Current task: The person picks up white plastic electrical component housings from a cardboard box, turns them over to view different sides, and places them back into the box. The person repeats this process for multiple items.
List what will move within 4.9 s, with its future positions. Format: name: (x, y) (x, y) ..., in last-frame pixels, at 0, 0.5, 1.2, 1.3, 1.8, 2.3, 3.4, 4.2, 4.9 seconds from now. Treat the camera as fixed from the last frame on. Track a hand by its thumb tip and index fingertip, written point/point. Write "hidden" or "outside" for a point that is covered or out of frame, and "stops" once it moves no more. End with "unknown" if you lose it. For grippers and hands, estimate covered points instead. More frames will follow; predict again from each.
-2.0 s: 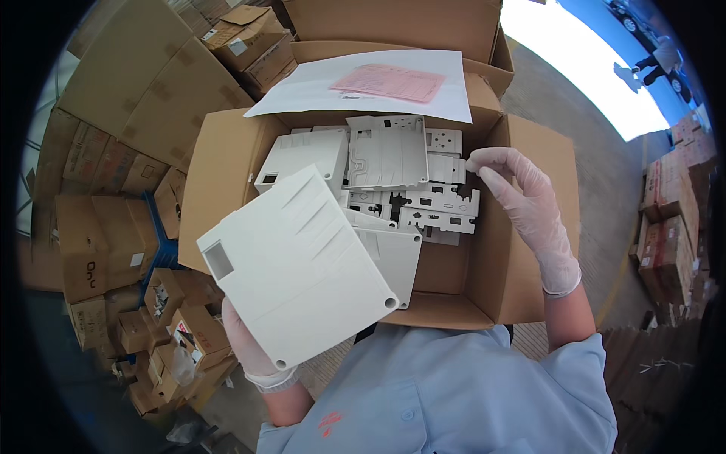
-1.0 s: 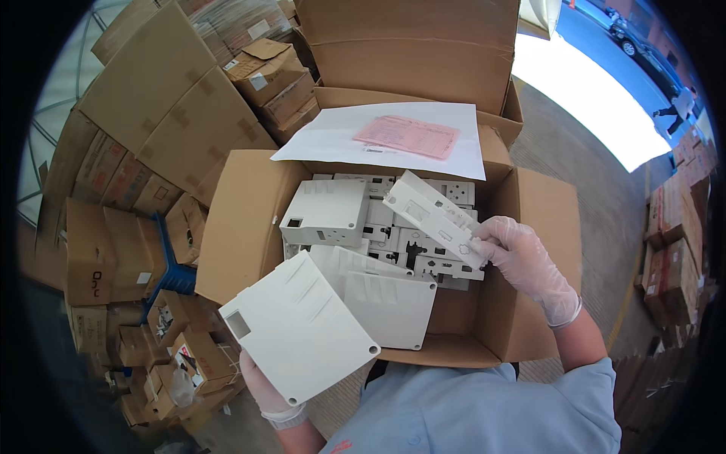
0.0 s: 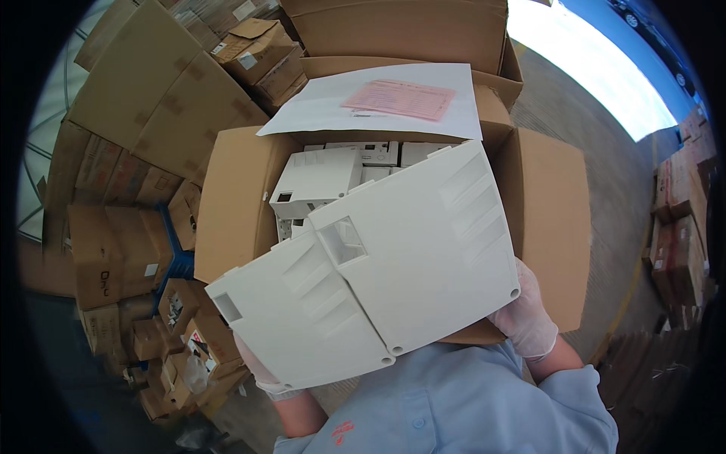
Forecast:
white plastic housing: (299, 314) (302, 309) (355, 113) (363, 108) (367, 85) stops
white plastic housing: (416, 244) (420, 243) (447, 100) (451, 98) (459, 84) stops
white plastic housing: (388, 286) (388, 286) (388, 286) (388, 286) (388, 286) (385, 281) (327, 274) (318, 269) (327, 278)
white plastic housing: (449, 236) (449, 236) (449, 236) (449, 236) (449, 236) (445, 237) (450, 241) (453, 265) (430, 299)
left hand: (242, 320)/(251, 297) (243, 314)/(254, 290) (334, 125)/(334, 115) (347, 124)/(347, 112) (361, 149)/(359, 126) (391, 288)/(395, 235) (250, 274)/(270, 250) (300, 274)/(274, 256) (350, 292)/(404, 282)
right hand: (504, 263)/(470, 241) (509, 256)/(467, 241) (475, 133)/(483, 119) (479, 128)/(483, 113) (495, 143)/(499, 134) (446, 236)/(449, 218) (390, 297)/(383, 233) (460, 234)/(458, 229) (453, 330)/(439, 342)

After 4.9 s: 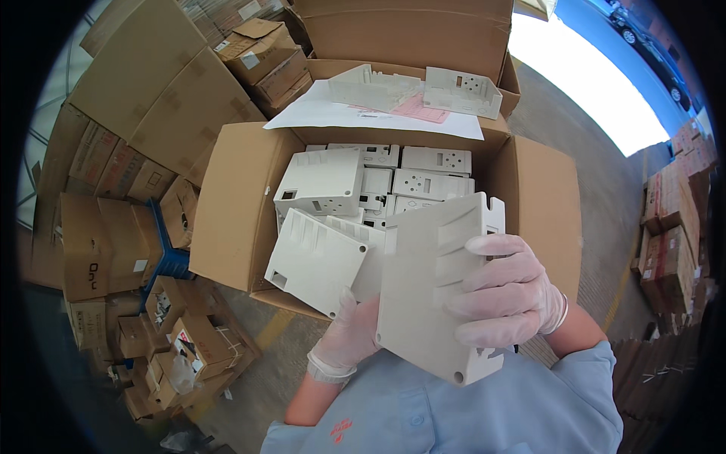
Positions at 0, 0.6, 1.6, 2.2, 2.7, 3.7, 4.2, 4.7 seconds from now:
white plastic housing: (437, 289) (400, 274) (288, 253) (270, 265) (279, 244) (288, 261) stops
white plastic housing: hidden hidden (440, 260) (468, 266) (441, 246) (402, 276) (367, 281) (305, 283)
white plastic housing: hidden hidden (428, 225) (428, 225) (428, 225) (428, 225) (428, 225) (435, 247)
left hand: (357, 284)/(404, 279) (382, 336)/(356, 278) (244, 300)/(252, 274) (231, 309)/(241, 286) (248, 272)/(244, 262) (334, 282)/(359, 263) (301, 297)/(330, 278) (244, 326)/(266, 286)
right hand: (461, 317)/(452, 326) (451, 299)/(462, 220) (444, 294)/(442, 287) (494, 267)/(482, 267) (509, 260)/(481, 244) (394, 388)/(351, 323) (449, 229)/(448, 197) (456, 255)/(460, 230)

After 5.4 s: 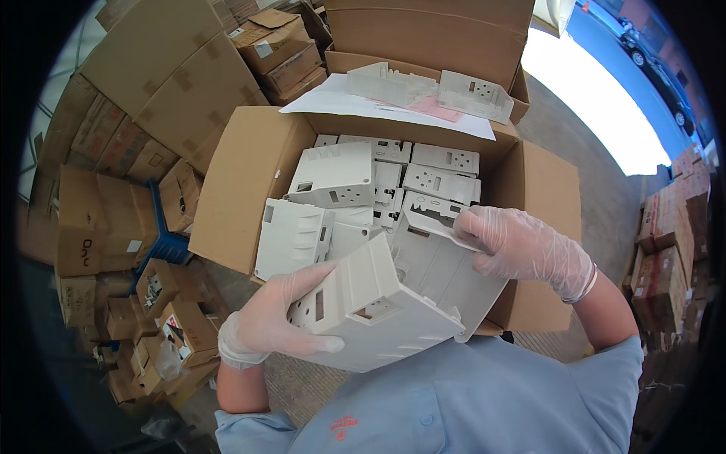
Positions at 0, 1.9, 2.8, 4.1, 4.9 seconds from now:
white plastic housing: (374, 309) (438, 302) hidden hidden (478, 297)
white plastic housing: (448, 267) (443, 294) hidden hidden hidden
white plastic housing: (433, 207) (431, 214) (448, 288) (419, 263) (397, 248)
left hand: (334, 352)/(347, 264) (457, 298)/(450, 267) (397, 310)/(391, 242) (341, 287)/(372, 260) (322, 263)/(363, 240)
right hand: (479, 257)/(469, 237) (452, 222)/(449, 208) (481, 231)/(476, 206) (491, 246)/(448, 218) (374, 348)/(368, 258)

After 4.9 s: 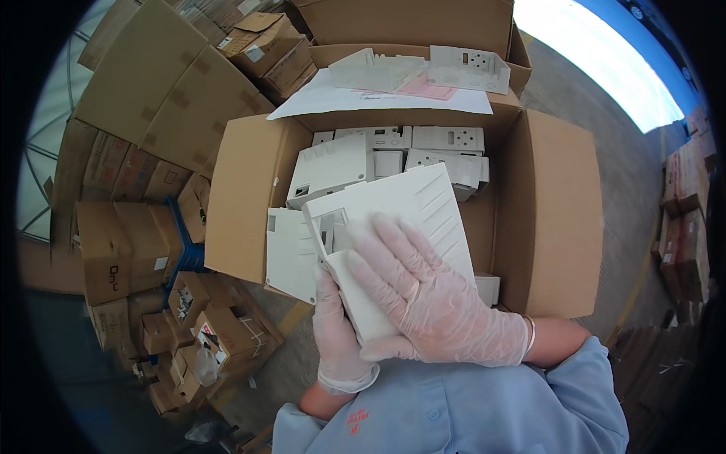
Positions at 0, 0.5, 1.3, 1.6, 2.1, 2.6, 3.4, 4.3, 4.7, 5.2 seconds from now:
white plastic housing: (293, 253) (293, 253) (293, 253) (293, 253) (295, 247) (268, 262) (440, 293) (433, 279) (423, 298) (460, 257)
white plastic housing: (391, 250) (356, 267) (364, 277) (383, 276) (467, 232) (427, 311) (465, 328) (511, 280) (474, 300) (459, 249)
left hand: (315, 273)/(358, 243) (304, 315)/(324, 285) (300, 311)/(328, 284) (332, 288)/(364, 268) (330, 270)/(285, 235) (241, 294)/(218, 241) (443, 257)/(454, 243) (408, 232)/(416, 214) (434, 251)/(439, 222) (363, 245)/(320, 202)
right hand: (369, 356)/(354, 267) (430, 430)/(394, 414) (418, 411)/(391, 394) (471, 267)/(459, 202) (518, 220)/(495, 211) (497, 316)/(452, 239) (478, 316)/(453, 237) (550, 267)/(539, 231) (489, 280)/(476, 228) (463, 261)/(467, 240)

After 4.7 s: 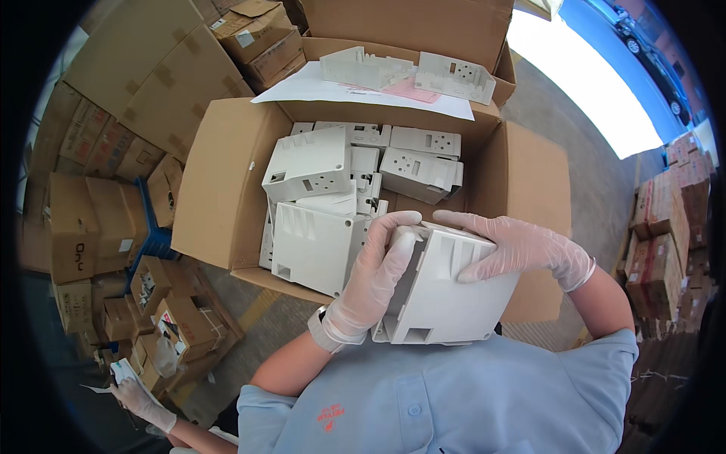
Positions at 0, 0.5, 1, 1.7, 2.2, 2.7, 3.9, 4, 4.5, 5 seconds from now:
white plastic housing: (399, 284) (433, 253) (430, 262) stops
white plastic housing: (451, 286) (433, 245) (430, 260) stops
nested pair of white plastic housings: (420, 175) (420, 175) (420, 175) (417, 179) (440, 202) (408, 249) (384, 294) (364, 289) (351, 310) (422, 187)
left hand: (410, 240)/(415, 215) (338, 231)/(299, 185) (274, 258)/(237, 230) (311, 267)/(271, 229) (353, 272)/(294, 208) (327, 279)/(326, 236) (317, 318)/(284, 274) (315, 298)/(286, 279) (249, 315)/(292, 233) (379, 231)/(380, 181)
right hand: (462, 274)/(449, 225) (432, 260)/(437, 239) (419, 278)/(424, 231) (438, 197)/(435, 168) (468, 201)/(454, 158) (450, 180)/(411, 170) (448, 322)/(435, 272) (430, 346)/(407, 349) (415, 382)/(387, 405) (487, 243)/(478, 152)

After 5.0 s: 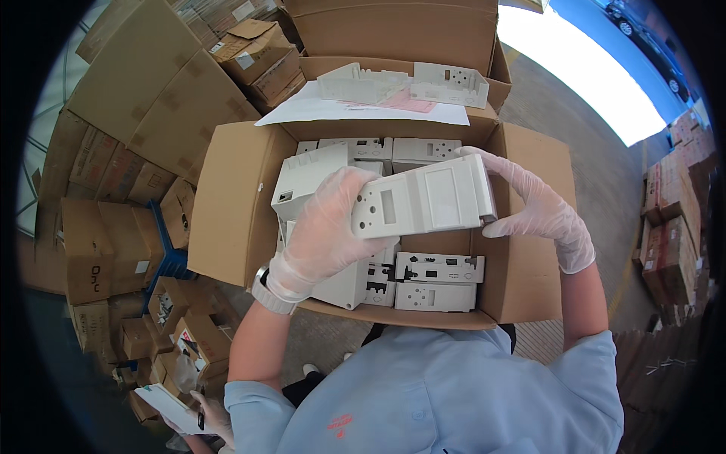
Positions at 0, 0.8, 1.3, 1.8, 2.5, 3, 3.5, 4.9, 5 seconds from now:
white plastic housing: (335, 278) (335, 278) (335, 278) (335, 278) (335, 278) (335, 278) (335, 278) (346, 263) (348, 264)
nested pair of white plastic housings: (421, 197) (449, 240) stops
nested pair of white plastic housings: (427, 151) (423, 157) (430, 175) (413, 242) (441, 162) (442, 209) (435, 210) stops
white plastic housing: (309, 176) (309, 176) (309, 176) (309, 176) (309, 176) (309, 176) (309, 176) (221, 308) (229, 317)
left hand: (384, 242)/(381, 194) (459, 264)/(452, 216) (446, 245)/(430, 200) (361, 256)/(357, 218) (295, 247)/(263, 220) (275, 277)/(241, 262) (279, 261)/(254, 248) (173, 337)/(188, 328) (183, 339)/(195, 321)
right hand: (490, 247)/(474, 158) (441, 171)/(437, 147) (444, 186)/(437, 167) (463, 249)/(447, 210) (472, 196)/(462, 143) (455, 228)/(436, 185) (374, 182)/(370, 140) (360, 254)/(371, 221) (357, 258)/(368, 226)

